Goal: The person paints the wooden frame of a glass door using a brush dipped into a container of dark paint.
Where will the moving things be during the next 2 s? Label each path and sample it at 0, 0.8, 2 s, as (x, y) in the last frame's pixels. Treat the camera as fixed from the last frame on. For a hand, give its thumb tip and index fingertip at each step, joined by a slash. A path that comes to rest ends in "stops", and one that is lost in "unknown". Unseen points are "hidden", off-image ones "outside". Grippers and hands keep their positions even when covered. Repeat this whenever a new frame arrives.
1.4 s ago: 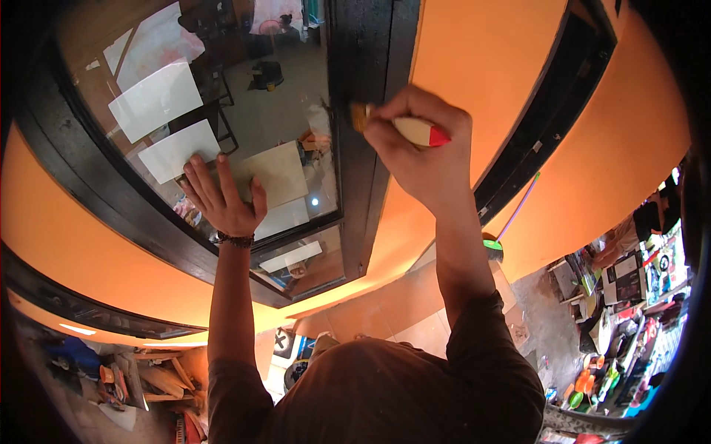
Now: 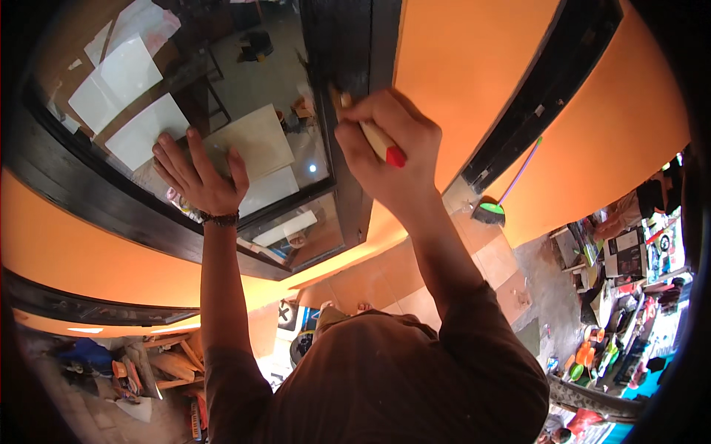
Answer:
wooden paintbrush with red tip: (370, 130) (392, 145) (410, 115)
right hand: (356, 112)/(359, 110) (381, 132)/(388, 131) (395, 91)/(401, 88)

